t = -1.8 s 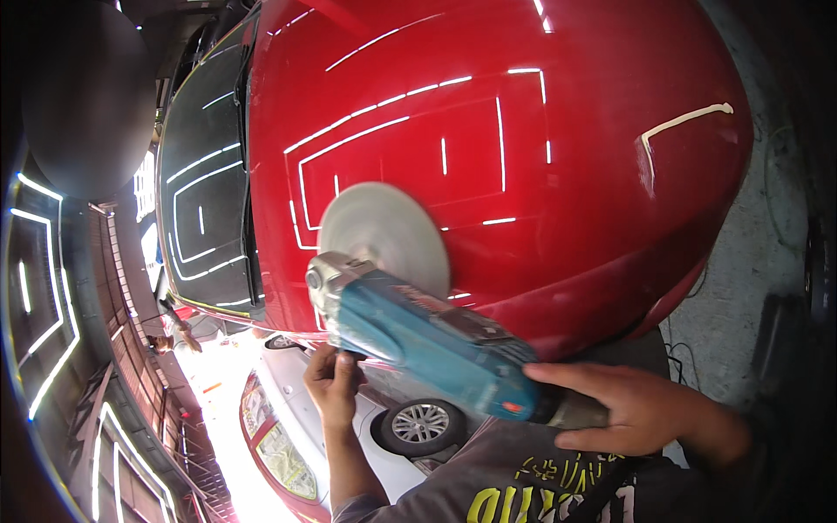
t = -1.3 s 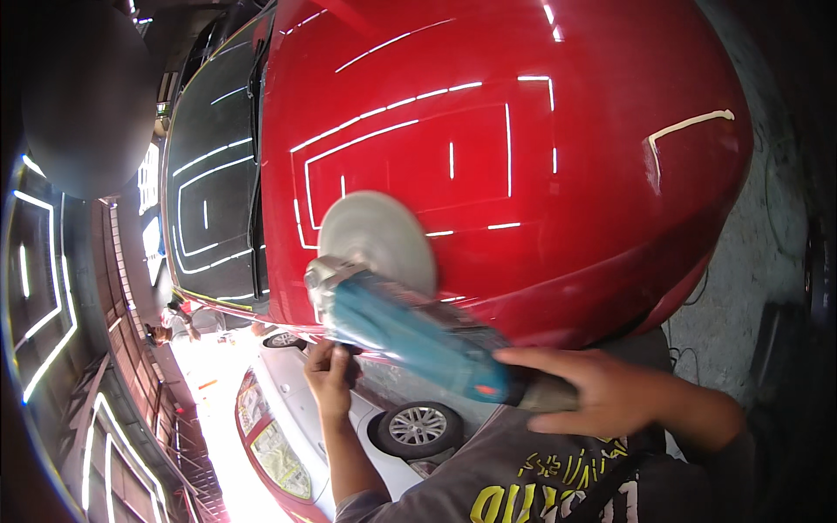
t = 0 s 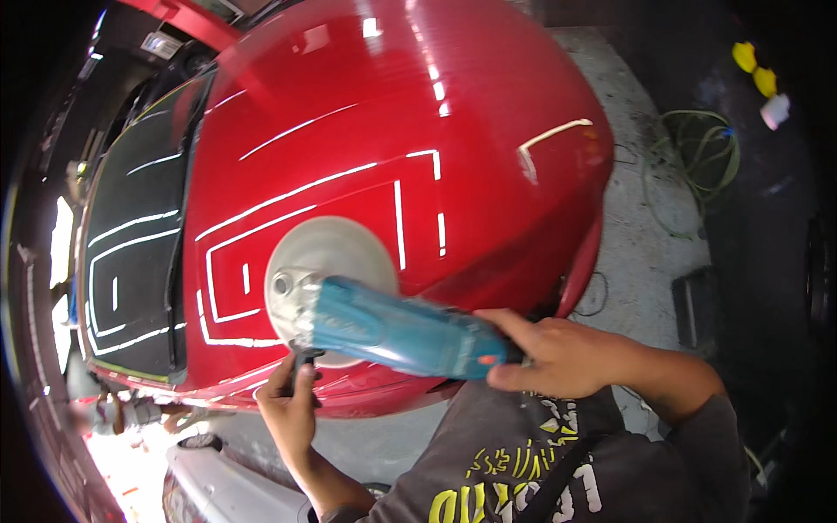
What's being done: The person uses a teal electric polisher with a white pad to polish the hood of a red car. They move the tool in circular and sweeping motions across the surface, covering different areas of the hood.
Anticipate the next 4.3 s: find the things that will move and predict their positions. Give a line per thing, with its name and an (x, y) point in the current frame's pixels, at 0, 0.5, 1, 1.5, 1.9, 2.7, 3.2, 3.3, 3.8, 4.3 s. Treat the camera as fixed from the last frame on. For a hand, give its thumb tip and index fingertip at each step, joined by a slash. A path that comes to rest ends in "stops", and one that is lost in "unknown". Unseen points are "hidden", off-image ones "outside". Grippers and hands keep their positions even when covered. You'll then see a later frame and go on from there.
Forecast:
teal electric polisher with white pad: (361, 319) (460, 313) (444, 344) (692, 367) (723, 373) (753, 319) (739, 294) (731, 293) (668, 316) (664, 347)
left hand: (306, 366)/(298, 351) (390, 348)/(375, 323) (381, 381)/(366, 364) (644, 393)/(644, 372) (703, 380)/(704, 371) (753, 324)/(740, 310) (746, 323)/(726, 326) (741, 325)/(720, 330) (691, 345)/(678, 362) (687, 361)/(685, 375)
right hand: (491, 368)/(486, 316) (559, 390)/(555, 357) (553, 394)/(539, 354) (676, 440)/(697, 394) (693, 439)/(721, 409) (737, 390)/(745, 374) (754, 335)/(753, 317) (753, 325)/(749, 304) (709, 296)/(694, 281) (696, 284)/(669, 280)

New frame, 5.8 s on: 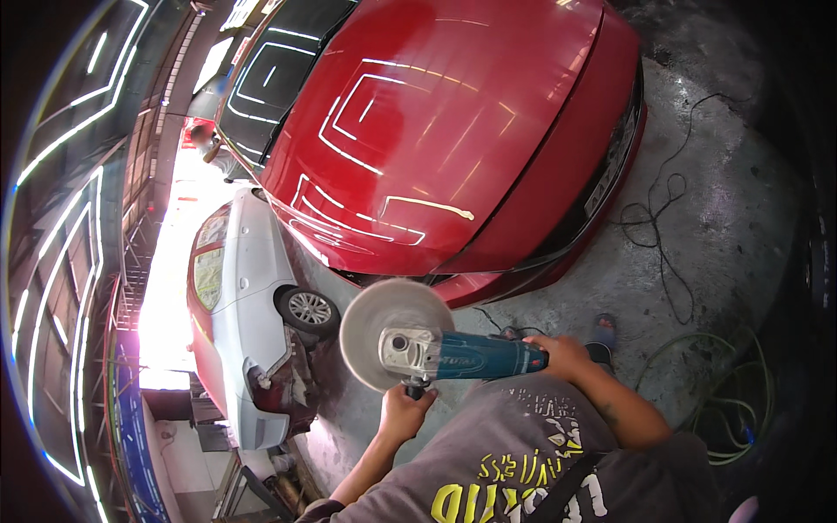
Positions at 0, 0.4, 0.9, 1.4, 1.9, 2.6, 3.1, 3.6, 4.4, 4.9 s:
teal electric polisher with white pad: (445, 354) (484, 316) (502, 343) (496, 282) (491, 275) (462, 261) (363, 232) (463, 258) (399, 203) (339, 196)
left hand: (435, 394)/(423, 401) (441, 345)/(435, 334) (445, 335)/(448, 322) (444, 273)/(443, 261) (438, 261)/(439, 249) (413, 244)/(418, 233) (335, 234)/(339, 220) (411, 238)/(419, 221) (364, 192)/(371, 180) (316, 189)/(322, 179)
right hand: (530, 378)/(527, 342) (535, 378)/(553, 348) (504, 428)/(492, 421) (503, 375)/(486, 374) (497, 368)/(481, 365) (467, 349)/(461, 350) (379, 311)/(403, 309) (458, 349)/(476, 338) (410, 284)/(428, 296) (341, 262)/(374, 267)

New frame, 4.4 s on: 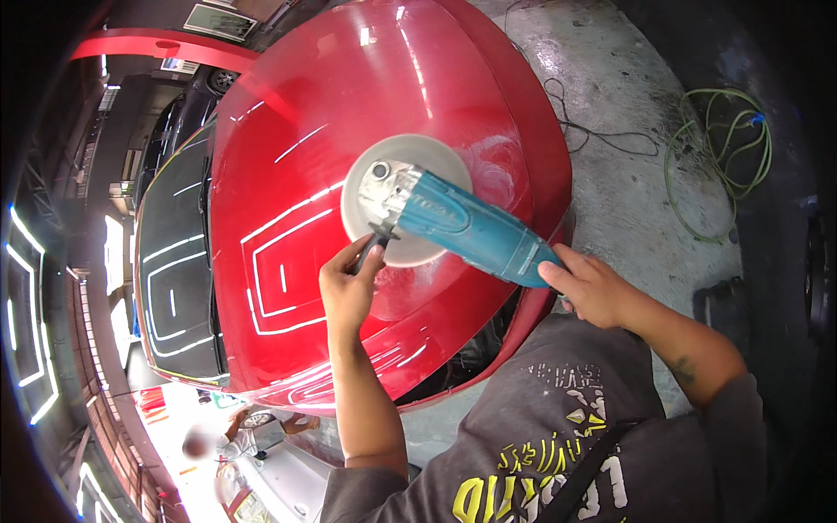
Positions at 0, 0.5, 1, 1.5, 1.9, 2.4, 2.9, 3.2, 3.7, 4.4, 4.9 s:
teal electric polisher with white pad: (434, 213) (347, 287) (453, 219) (532, 186) (484, 242) (445, 312) (547, 276) (506, 315) (411, 362) (578, 246) (575, 275)
left hand: (376, 248)/(371, 238) (306, 316)/(304, 303) (390, 237)/(383, 224) (467, 180)/(453, 171) (415, 256)/(401, 245) (404, 359)/(392, 343) (506, 319)/(491, 302) (462, 359)/(452, 344) (377, 397)/(372, 392) (559, 297)/(536, 287) (550, 320)/(529, 312)
right hand: (541, 265)/(552, 278) (431, 342)/(463, 323) (544, 321)/(547, 305) (602, 291)/(584, 293) (566, 339)/(555, 334) (544, 368)/(561, 345) (611, 347)/(609, 353) (579, 377)/(585, 361) (510, 408)/(533, 373) (660, 294)/(657, 277) (665, 307)/(659, 275)

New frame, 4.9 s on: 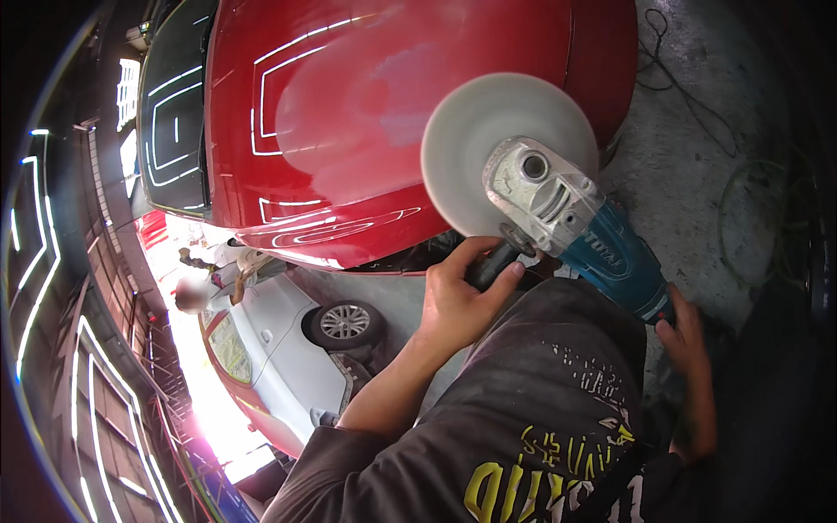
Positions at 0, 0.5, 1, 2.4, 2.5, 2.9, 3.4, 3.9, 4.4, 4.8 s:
teal electric polisher with white pad: (575, 225) (446, 225) (478, 205) (502, 185) (492, 185) (440, 218) (610, 178) (649, 122) (619, 197) (574, 230)
left hand: (514, 268)/(497, 243) (392, 264)/(390, 245) (385, 227)/(387, 194) (403, 192)/(405, 166) (395, 195)/(399, 170) (368, 244)/(367, 221) (524, 190)/(522, 156) (566, 101)/(558, 82) (535, 202)/(533, 170) (477, 253)/(478, 222)
right hand: (650, 326)/(668, 283) (568, 327)/(589, 291) (553, 347)/(586, 289) (563, 331)/(599, 274) (559, 331)/(595, 273) (539, 343)/(569, 278) (659, 321)/(657, 284) (702, 278)/(676, 257) (661, 333)/(646, 303) (613, 354)/(617, 315)

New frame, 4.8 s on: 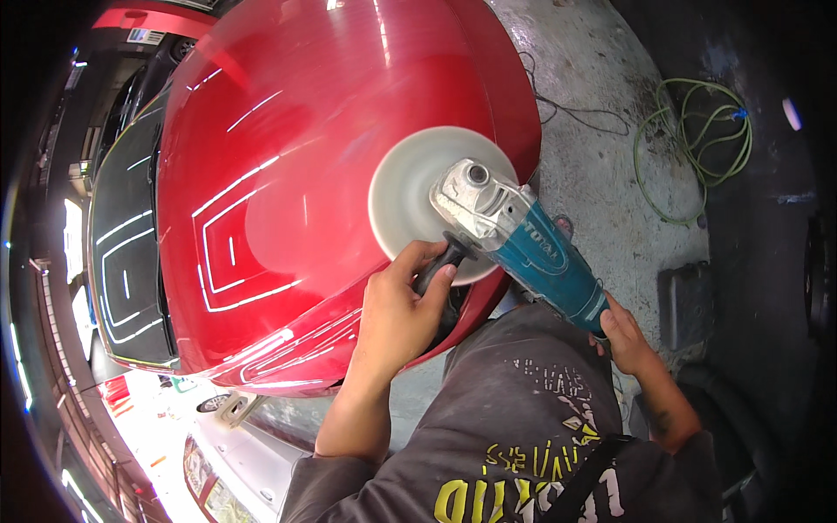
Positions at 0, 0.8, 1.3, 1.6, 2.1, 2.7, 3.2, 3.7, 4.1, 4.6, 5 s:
teal electric polisher with white pad: (514, 228) (503, 262) (517, 258) (470, 288) (329, 282) (467, 156) (468, 155) (446, 167) (409, 186) (432, 213) (465, 120)
left hand: (447, 272)/(438, 251) (449, 311)/(440, 286) (465, 307)/(455, 283) (422, 344)/(408, 324) (282, 322)/(280, 308) (386, 156)/(382, 147) (385, 151)/(379, 144) (360, 175)/(354, 166) (326, 213)/(323, 200) (358, 256)/(352, 241) (383, 147)/(380, 137)
right hand: (605, 310)/(589, 291) (570, 344)/(575, 303) (587, 344)/(585, 310) (569, 357)/(571, 303) (468, 368)/(454, 283) (550, 292)/(553, 237) (549, 289)/(547, 235) (540, 296)/(536, 239) (519, 305)/(516, 241) (560, 303)/(558, 232) (578, 215)/(571, 175)

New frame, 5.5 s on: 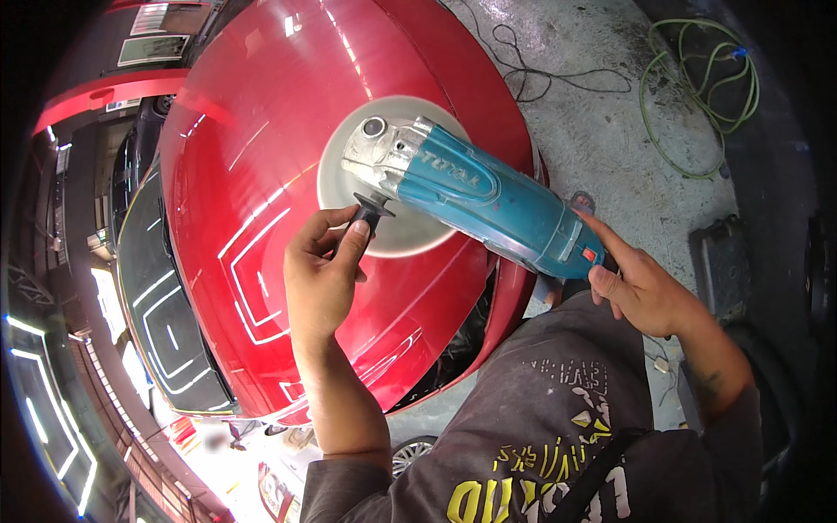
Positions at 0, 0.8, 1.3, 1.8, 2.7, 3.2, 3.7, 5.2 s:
teal electric polisher with white pad: (445, 177) (443, 238) (442, 270) (407, 353) (392, 208) (401, 242) (410, 286) (331, 251)
left hand: (363, 223)/(359, 211) (371, 284)/(364, 267) (374, 313)/(369, 297) (370, 392)/(361, 378) (322, 255)/(325, 244) (337, 289)/(336, 276) (353, 328)/(349, 312) (284, 296)/(288, 287)
right hand: (586, 269)/(577, 221) (576, 331)/(573, 272) (569, 360)/(570, 296) (543, 405)/(533, 336) (558, 296)/(544, 218) (559, 331)/(552, 256) (559, 368)/(555, 296) (493, 319)/(476, 238)

